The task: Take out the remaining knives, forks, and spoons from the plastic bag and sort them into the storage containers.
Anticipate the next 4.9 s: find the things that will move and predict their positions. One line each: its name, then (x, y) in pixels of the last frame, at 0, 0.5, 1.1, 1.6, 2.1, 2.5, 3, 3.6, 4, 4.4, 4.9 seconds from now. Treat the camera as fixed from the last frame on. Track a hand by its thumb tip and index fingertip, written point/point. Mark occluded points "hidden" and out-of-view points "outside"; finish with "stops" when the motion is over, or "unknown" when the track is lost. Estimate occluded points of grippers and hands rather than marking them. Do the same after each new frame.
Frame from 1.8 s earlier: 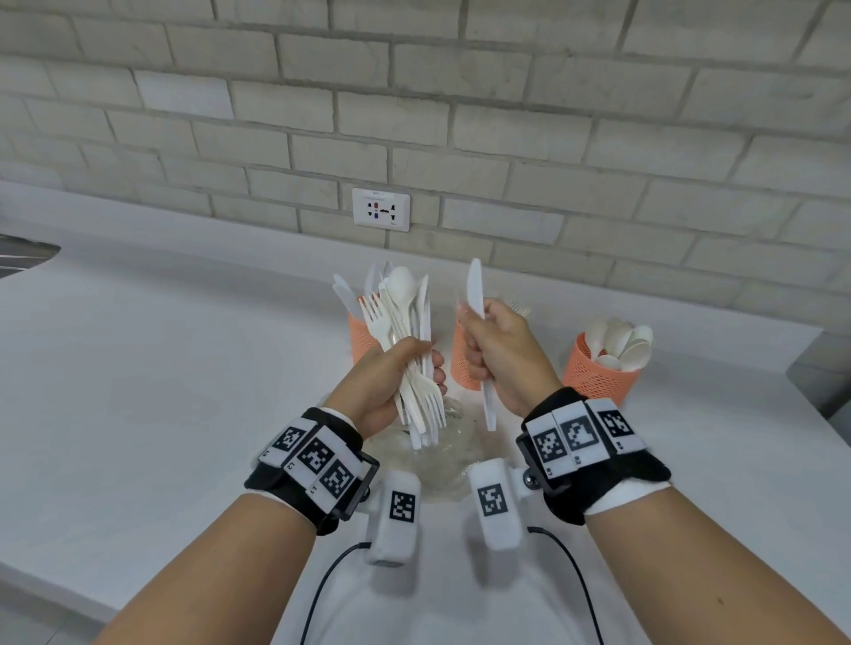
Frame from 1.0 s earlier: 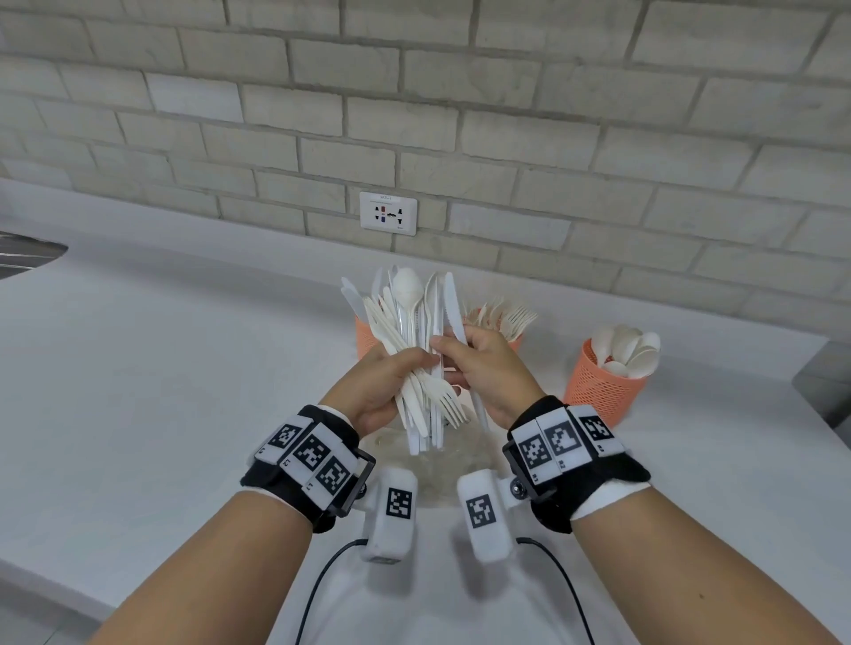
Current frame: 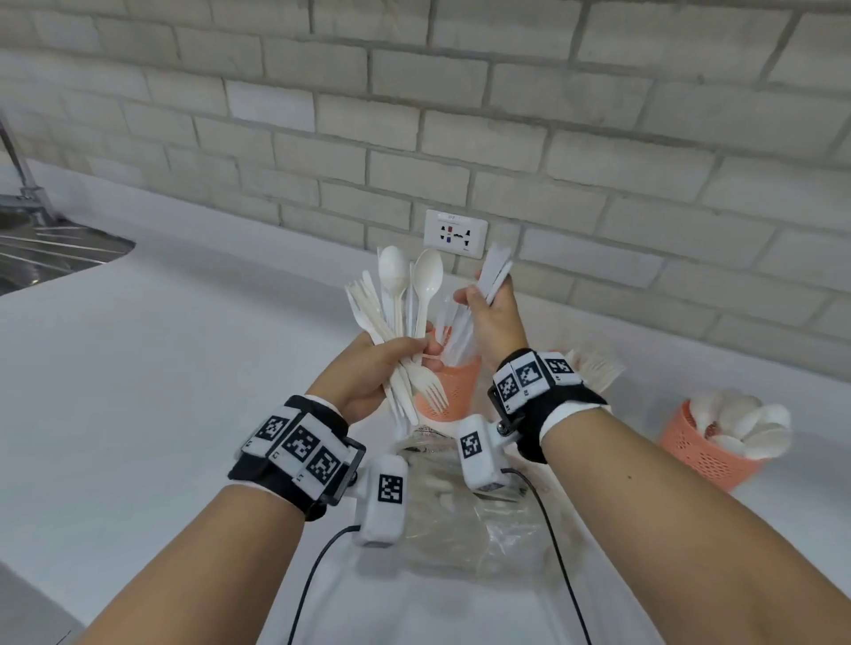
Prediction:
bunch of white plastic cutlery: (399, 339) (401, 339) (407, 347) (405, 345) (382, 337) (390, 337) (395, 347) (396, 345) (387, 336) (381, 337) (390, 334)
white plastic knife: hidden hidden (431, 312) (442, 328) (488, 288) (456, 331) hidden hidden hidden hidden hidden
few white plastic knives: hidden hidden hidden hidden hidden hidden (420, 311) (423, 309) (453, 292) (484, 284) hidden
left hand: (426, 342)/(436, 332) (428, 340)/(439, 333) (431, 367)/(442, 355) (429, 345)/(446, 340) (402, 322)/(416, 325) (405, 331)/(429, 326) (415, 349)/(447, 341) (421, 349)/(424, 356) (414, 329)/(422, 333) (407, 325)/(406, 331) (408, 308)/(406, 326)
right hand: (472, 285)/(471, 278) (457, 280)/(467, 266) (409, 323)/(440, 301) (432, 328)/(436, 336) (494, 263)/(492, 261) (447, 329)/(460, 310) (401, 318)/(421, 307) (401, 322)/(405, 342) (446, 287)/(438, 296) (481, 282)/(480, 283) (437, 314)/(439, 311)

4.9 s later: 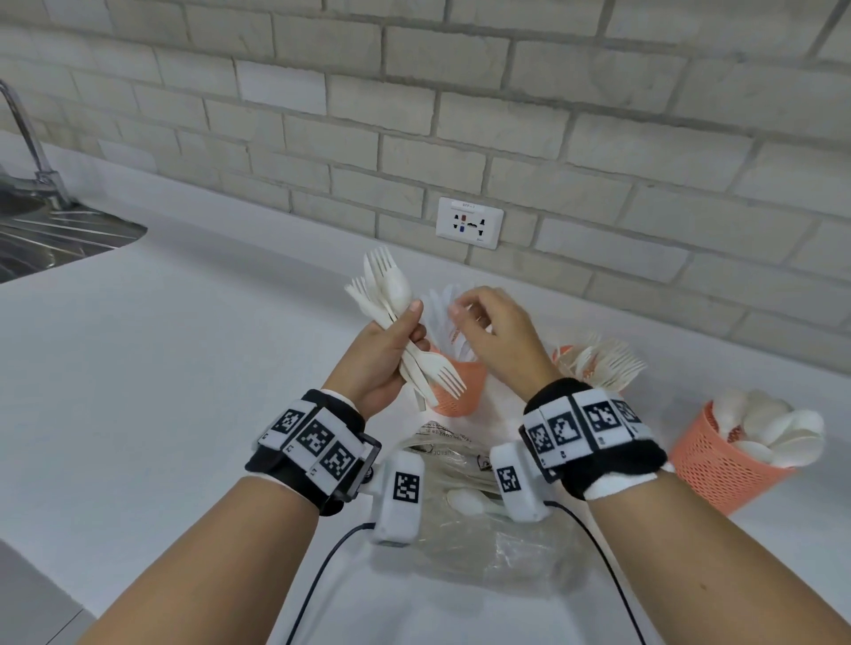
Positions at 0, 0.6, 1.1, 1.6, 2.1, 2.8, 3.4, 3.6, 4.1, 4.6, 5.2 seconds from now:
bunch of white plastic cutlery: (400, 327) (397, 328) (414, 331) (420, 341) (430, 339) (441, 337) (466, 371) (486, 387) (539, 387) (544, 344) (549, 343)
bunch of white plastic forks: hidden (464, 296) (500, 327) (478, 313) (478, 299) (462, 290) (494, 294) (503, 326) (591, 356) (733, 283) (586, 341)
left hand: (420, 301)/(417, 320) (431, 306)/(425, 320) (436, 326)/(469, 332) (456, 331)/(481, 332) (464, 338)/(481, 349) (478, 367)/(475, 329) (507, 390)/(507, 373) (528, 394)/(528, 376) (577, 375)/(582, 378) (556, 343)/(574, 346) (561, 344)/(579, 341)
right hand: (450, 307)/(452, 304) (514, 289)/(521, 273) (456, 297)/(457, 297) (454, 313)/(446, 316) (473, 302)/(478, 316) (458, 301)/(458, 317) (473, 307)/(472, 307) (506, 347)/(518, 353) (585, 379)/(594, 373) (702, 276)/(684, 288) (574, 320)/(575, 309)

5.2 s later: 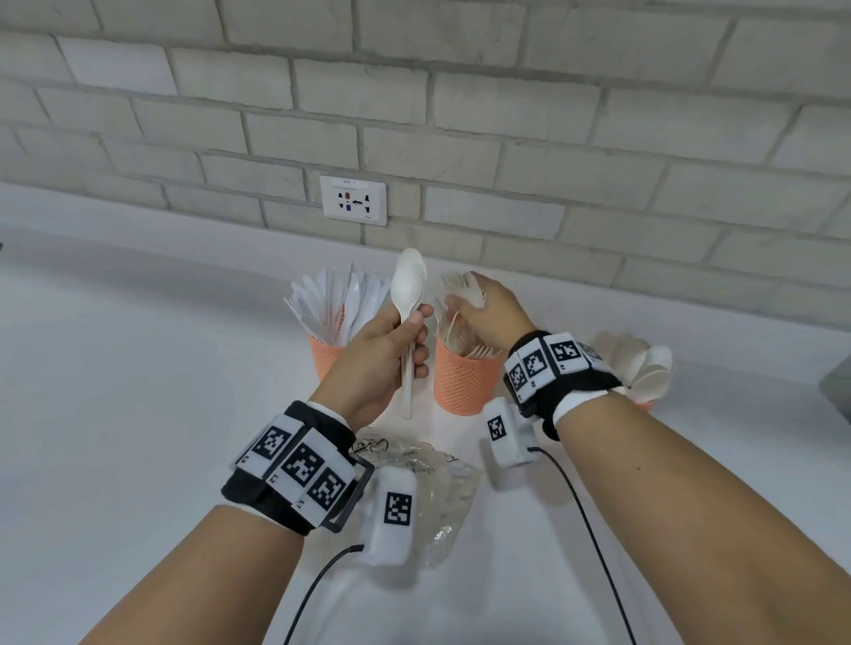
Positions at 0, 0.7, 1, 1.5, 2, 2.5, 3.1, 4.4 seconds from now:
bunch of white plastic cutlery: (408, 317) (507, 321) (709, 272) (611, 369) hidden hidden hidden hidden
clear plastic bag: (423, 492) (423, 492) (423, 492) (423, 492) (423, 492) (367, 473) (375, 487) (373, 518)
bunch of white plastic cutlery: hidden hidden hidden hidden hidden (350, 477) (360, 497) (377, 473)
left hand: (419, 316)/(437, 311) (513, 342)/(528, 347) (620, 388)/(569, 332) (648, 416)/(579, 339) (492, 385)/(478, 396) (316, 511)/(327, 430) (291, 491)/(326, 417) (285, 497)/(332, 442)
right hand: (447, 289)/(452, 278) (485, 307)/(515, 239) (700, 243)/(740, 206) (633, 341)/(610, 337) (507, 369)/(491, 366) (388, 508)/(373, 447) (402, 540)/(364, 441) (384, 524)/(379, 484)

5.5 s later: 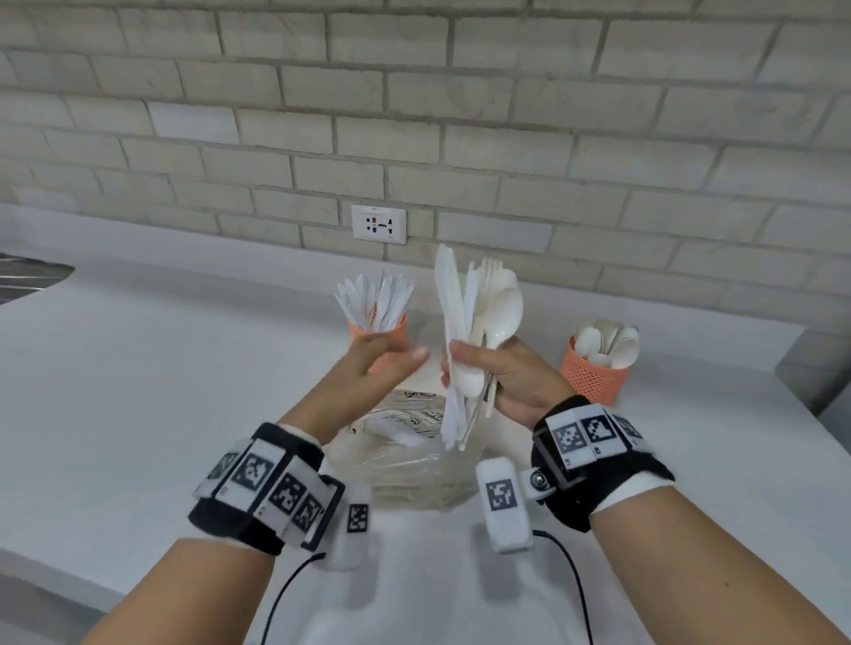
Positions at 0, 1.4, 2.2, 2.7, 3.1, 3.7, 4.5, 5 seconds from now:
bunch of white plastic cutlery: (473, 343) (374, 347) (367, 334) (361, 338) (351, 337) (315, 311) (322, 297) (327, 313)
few white plastic knives: hidden hidden (380, 317) (384, 319) (391, 289) (393, 264) hidden hidden
white plastic knife: hidden hidden hidden hidden hidden hidden (319, 274) (383, 240)
left hand: (425, 348)/(423, 346) (405, 333)/(409, 339) (390, 323)/(401, 317) (382, 320)/(397, 320) (378, 337)/(386, 328) (341, 301)/(341, 294) (350, 300)/(349, 286) (351, 315)/(359, 311)
right hand: (447, 347)/(439, 331) (384, 372)/(398, 349) (387, 331)/(394, 340) (376, 323)/(376, 328) (385, 300)/(381, 309) (382, 267)/(382, 259) (304, 275)/(320, 275) (400, 197)/(392, 206)

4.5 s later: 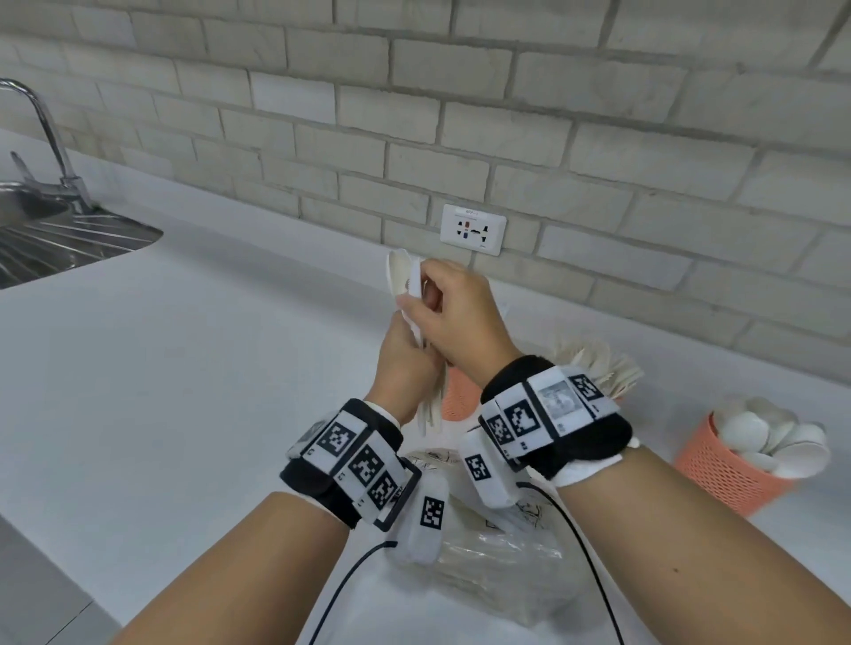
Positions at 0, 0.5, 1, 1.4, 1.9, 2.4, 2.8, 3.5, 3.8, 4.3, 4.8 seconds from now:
bunch of white plastic cutlery: (410, 319) (413, 339) (415, 341) (406, 341) (411, 329) (419, 337) (427, 337) (440, 340) (462, 345) (528, 356) (529, 366)
white plastic knife: (415, 295) (501, 265) hidden hidden hidden hidden hidden hidden hidden hidden hidden
bunch of white plastic forks: hidden hidden hidden hidden (430, 289) (487, 294) (471, 292) (526, 297) (563, 290) (658, 316) (752, 321)
left hand: (443, 328)/(443, 309) (441, 346)/(450, 342) (446, 341)/(458, 344) (431, 329)/(441, 339) (437, 315)/(449, 316) (450, 327)/(458, 322) (462, 352)/(480, 325) (482, 336)/(498, 320) (499, 343)/(508, 345) (568, 366)/(575, 357) (562, 373)/(570, 354)
right hand: (396, 295)/(415, 297) (536, 213)/(523, 223) (482, 293)/(454, 267) (467, 316)/(468, 317) (441, 341)/(437, 338) (493, 282)/(474, 298) (437, 312)/(447, 302) (511, 286)/(499, 284) (509, 272)/(515, 284) (626, 299)/(614, 291) (722, 303)/(730, 284)

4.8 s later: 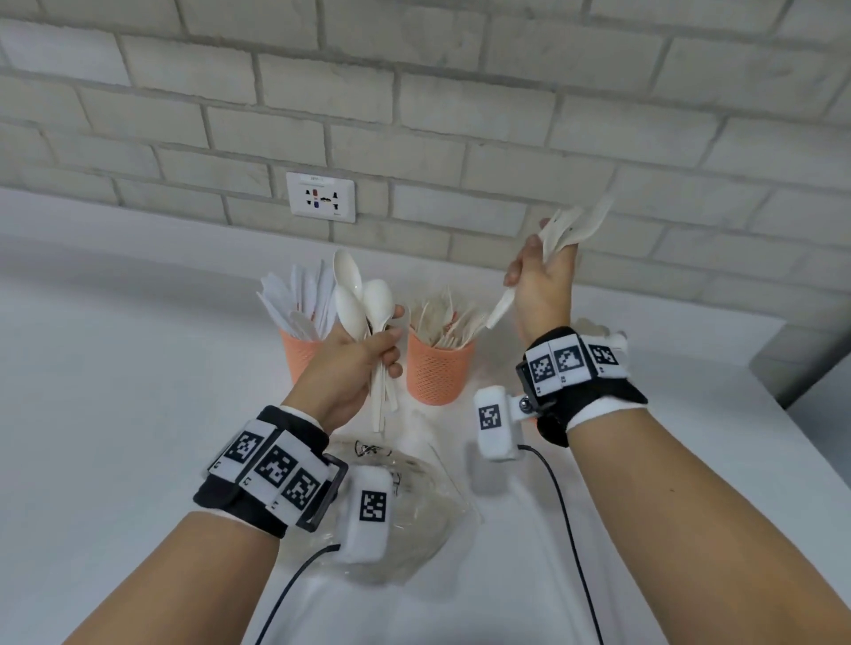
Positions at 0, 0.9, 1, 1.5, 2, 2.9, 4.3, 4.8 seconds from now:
bunch of white plastic cutlery: (368, 330) (377, 333) (375, 332) (376, 330) (376, 328) (538, 353) (676, 295) (644, 307)
bunch of white plastic forks: (548, 253) (457, 297) (453, 297) (455, 322) hidden hidden hidden hidden
left hand: (400, 331)/(407, 311) (409, 334)/(417, 331) (408, 337)/(417, 330) (402, 343)/(429, 337) (406, 339)/(428, 323) (530, 377)/(535, 359) (609, 350)/(556, 319) (606, 348)/(550, 317)
right hand: (533, 241)/(538, 223) (440, 278)/(439, 292) (431, 284)/(430, 300) (457, 267)/(445, 284) (444, 306)/(435, 303) (505, 367)/(507, 343) (666, 248)/(655, 283) (617, 281)/(617, 289)

